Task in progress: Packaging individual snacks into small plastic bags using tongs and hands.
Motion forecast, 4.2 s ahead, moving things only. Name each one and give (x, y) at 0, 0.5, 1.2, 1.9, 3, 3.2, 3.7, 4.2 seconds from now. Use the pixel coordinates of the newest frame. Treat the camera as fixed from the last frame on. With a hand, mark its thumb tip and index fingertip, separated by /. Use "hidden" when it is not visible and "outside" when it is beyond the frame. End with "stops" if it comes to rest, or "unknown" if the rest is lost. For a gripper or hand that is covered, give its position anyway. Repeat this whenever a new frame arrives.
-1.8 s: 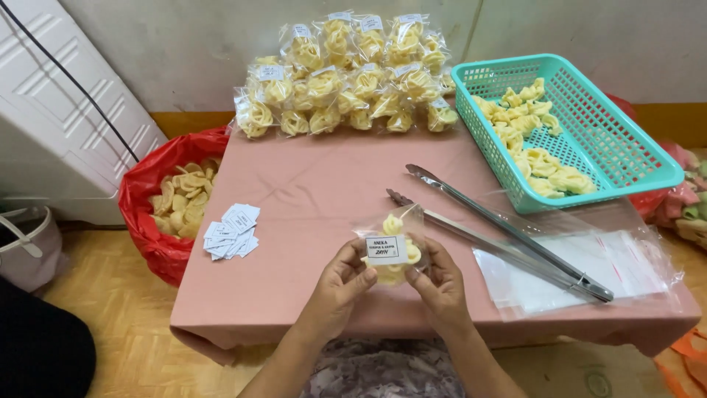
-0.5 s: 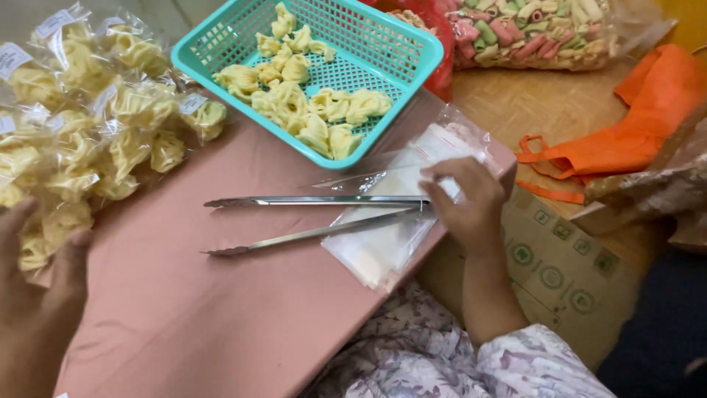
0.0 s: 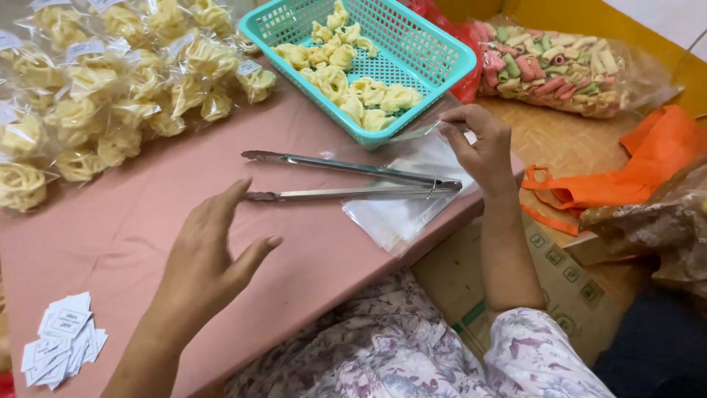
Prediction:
metal tongs: (353, 180) (353, 180) (353, 180) (353, 180) (353, 180) (348, 181) (335, 181) (341, 176)
clear plastic bag: (425, 133) (312, 15) (117, 165) outside (132, 182) (209, 152) (52, 134) (3, 165)
left hand: (277, 241)/(249, 183) (309, 220)/(209, 96) outside outside/(27, 92) (190, 232)/(6, 101) (225, 218)/(190, 95) (104, 190)/(26, 62) (78, 210)/outside
right hand: (440, 124)/(442, 120) (299, 0)/outside (196, 103)/(176, 105) outside/(6, 183) (133, 240)/(143, 234) (204, 215)/(175, 198) (362, 206)/(350, 162) (352, 192)/(342, 159)

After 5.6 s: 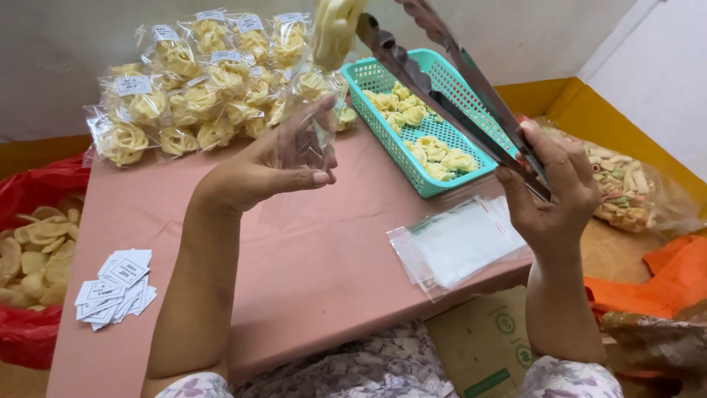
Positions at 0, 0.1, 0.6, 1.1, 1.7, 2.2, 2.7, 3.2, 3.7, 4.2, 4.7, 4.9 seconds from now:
metal tongs: (464, 99) (455, 96) (472, 127) (510, 117) (503, 111) (486, 122) (422, 160) (409, 155) (419, 97) (556, 93) (527, 108) (504, 113)
clear plastic bag: (309, 116) (312, 115) (301, 109) (315, 123) (308, 121) (307, 142) (327, 182) (312, 175) (338, 106) (243, 102) (219, 107) (219, 112)
pale yellow curly cracker: (335, 31) (332, 30) (323, 73) (329, 112) (311, 117) (302, 146) (287, 205) (277, 214) (291, 139) (219, 122) (182, 149) (184, 152)
left hand: (323, 179)/(337, 96) (323, 182)/(338, 95) (313, 157)/(307, 86) (299, 156)/(325, 114) (290, 148)/(323, 108) (296, 164)/(333, 118) (343, 175)/(378, 156) (327, 135)/(371, 114) (304, 164)/(315, 122) (237, 140)/(225, 101) (206, 165)/(199, 132) (210, 167)/(199, 151)
right hand: (501, 164)/(531, 128) (495, 167)/(524, 133) (513, 171)/(537, 140) (586, 158)/(583, 95) (579, 138)/(565, 84) (593, 136)/(558, 84) (475, 157)/(437, 134) (454, 147)/(417, 125) (476, 93)/(435, 70) (526, 103)/(521, 89) (499, 119)/(500, 106) (482, 120)/(479, 111)

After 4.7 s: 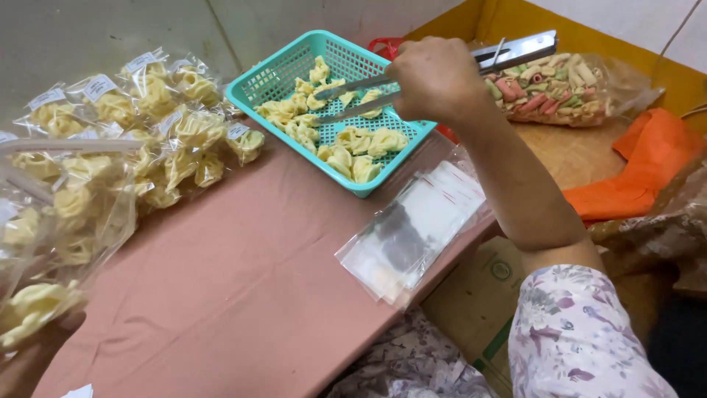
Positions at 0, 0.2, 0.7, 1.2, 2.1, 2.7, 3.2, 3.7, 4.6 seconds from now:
metal tongs: (425, 80) (406, 92) (403, 101) (434, 76) (358, 66) (324, 67) (343, 51) outside (265, 7)
clear plastic bag: (66, 238) (74, 238) (93, 238) (77, 243) (157, 211) (88, 219) (132, 198) (102, 191) (89, 229)
pale yellow curly cracker: (39, 310) (48, 307) (63, 303) (45, 313) (137, 275) (96, 273) (125, 258) (111, 253) (137, 298)
pale yellow curly cracker: (337, 158) (337, 158) (337, 158) (311, 134) (119, 93) outside (52, 210) (98, 73) outside
left hand: (79, 312)/(56, 276) (91, 306)/(72, 292) (103, 303)/(72, 268) (85, 314)/(49, 261) (161, 297)/(169, 240) (123, 288)/(118, 239) (141, 276)/(142, 228) (126, 268)/(127, 229) (109, 287)/(146, 223)
right hand: (402, 102)/(400, 84) (388, 105)/(383, 94) (383, 116)/(383, 105) (409, 89)/(414, 81) (434, 119)/(432, 60) (417, 116)/(412, 57) (452, 34)/outside outside (394, 7)/outside

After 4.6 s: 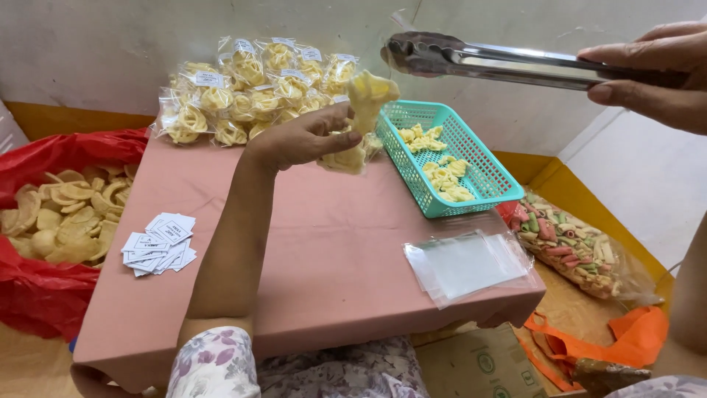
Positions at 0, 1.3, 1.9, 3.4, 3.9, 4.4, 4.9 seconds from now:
metal tongs: (530, 65) (518, 99) (544, 73) (446, 101) (449, 103) (442, 101) (417, 109)
clear plastic bag: (365, 105) (379, 105) (342, 93) (378, 130) (368, 128) (369, 129) (355, 139)
pale yellow curly cracker: (342, 158) (336, 128) (318, 137) (343, 161) (339, 157) (339, 159) (323, 163)
pale yellow curly cracker: (370, 97) (371, 102) (340, 81) (386, 122) (378, 118) (376, 120) (361, 133)
left hand: (358, 137)/(373, 125) (364, 144)/(358, 122) (336, 113)/(327, 109) (376, 141)/(377, 112) (366, 141)/(355, 129) (365, 140)/(363, 124) (355, 151)/(355, 123)
right hand: (597, 94)/(584, 50) (571, 120)/(565, 79) (614, 123)/(593, 90) (418, 122)/(430, 122) (420, 122)/(427, 118) (408, 142)/(420, 132) (406, 152)/(417, 152)

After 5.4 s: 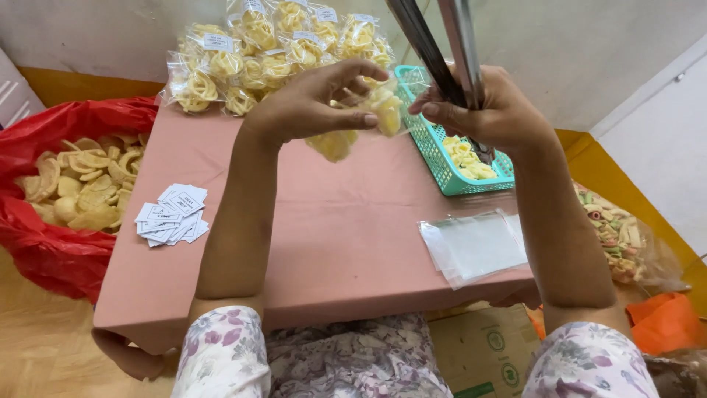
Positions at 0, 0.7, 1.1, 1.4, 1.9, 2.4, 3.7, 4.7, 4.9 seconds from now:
metal tongs: (453, 61) (537, 53) (565, 94) (550, 122) (541, 138) (503, 135) (496, 126) (561, 63) (649, 17)
clear plastic bag: (365, 114) (354, 81) (332, 79) (358, 117) (380, 131) (369, 129) (355, 124) (370, 126) (386, 89)
pale yellow curly cracker: (333, 144) (310, 131) (275, 131) (306, 142) (323, 155) (315, 153) (310, 150) (340, 152) (362, 128)
pale yellow curly cracker: (381, 108) (356, 79) (315, 86) (356, 118) (367, 133) (356, 128) (381, 116) (387, 121) (397, 77)
left hand: (376, 121)/(382, 87) (343, 116)/(348, 80) (303, 117)/(317, 74) (330, 145)/(352, 104) (349, 153)/(376, 121) (348, 147)/(359, 117) (353, 135)/(367, 106) (361, 108)/(382, 95) (362, 74)/(376, 55)
right hand: (422, 112)/(432, 114) (539, 54)/(509, 33) (632, 152)/(626, 93) (623, 160)/(609, 104) (607, 167)/(590, 114) (560, 170)/(541, 116) (541, 156)/(525, 136) (631, 79)/(621, 26) (625, 56)/(649, 35)

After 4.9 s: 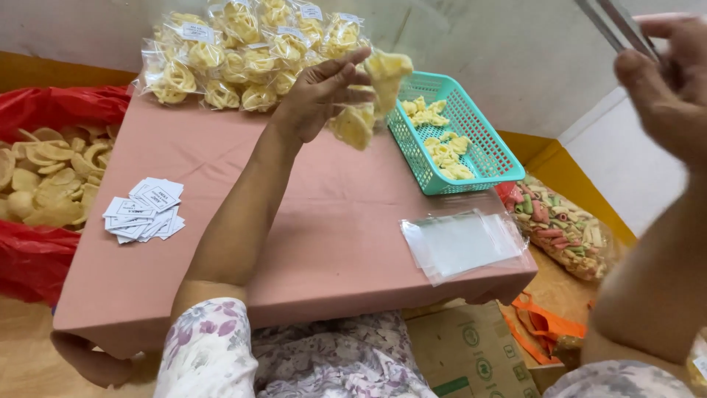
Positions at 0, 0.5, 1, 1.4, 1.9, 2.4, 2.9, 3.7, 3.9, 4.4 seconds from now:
metal tongs: (619, 31) (443, 56) (423, 76) (429, 77) (367, 117) (127, 158) (123, 159) (151, 183) (149, 172) (169, 135)
clear plastic bag: (376, 88) (389, 117) (364, 104) (374, 103) (203, 112) outside (17, 341) (75, 315) (81, 319) (127, 294)
pale yellow curly cracker: (351, 126) (395, 160) (385, 151) (384, 147) (212, 149) outside (70, 392) (137, 364) (138, 364) (173, 341)
pale yellow curly cracker: (387, 77) (382, 110) (373, 110) (381, 109) (201, 91) outside (51, 347) (111, 318) (115, 323) (151, 296)
small white paper label: hidden hidden hidden hidden hidden hidden hidden (166, 211) (181, 206) (195, 188)
left hand: (353, 72)/(367, 54) (389, 82)/(399, 63) (366, 56)/(356, 53) (374, 63)/(356, 49) (176, 77)/(185, 64) outside (13, 360)/(43, 317) (71, 325)/(99, 289) (74, 331)/(101, 295) (116, 295)/(140, 266)
right hand: (598, 66)/(618, 48) (412, 88)/(419, 96) (391, 125)/(400, 106) (392, 117)/(397, 105) (349, 140)/(349, 138) (153, 198)/(184, 190) (148, 204)/(165, 174) (167, 215)/(188, 196) (179, 211)/(192, 197) (205, 191)/(208, 189)

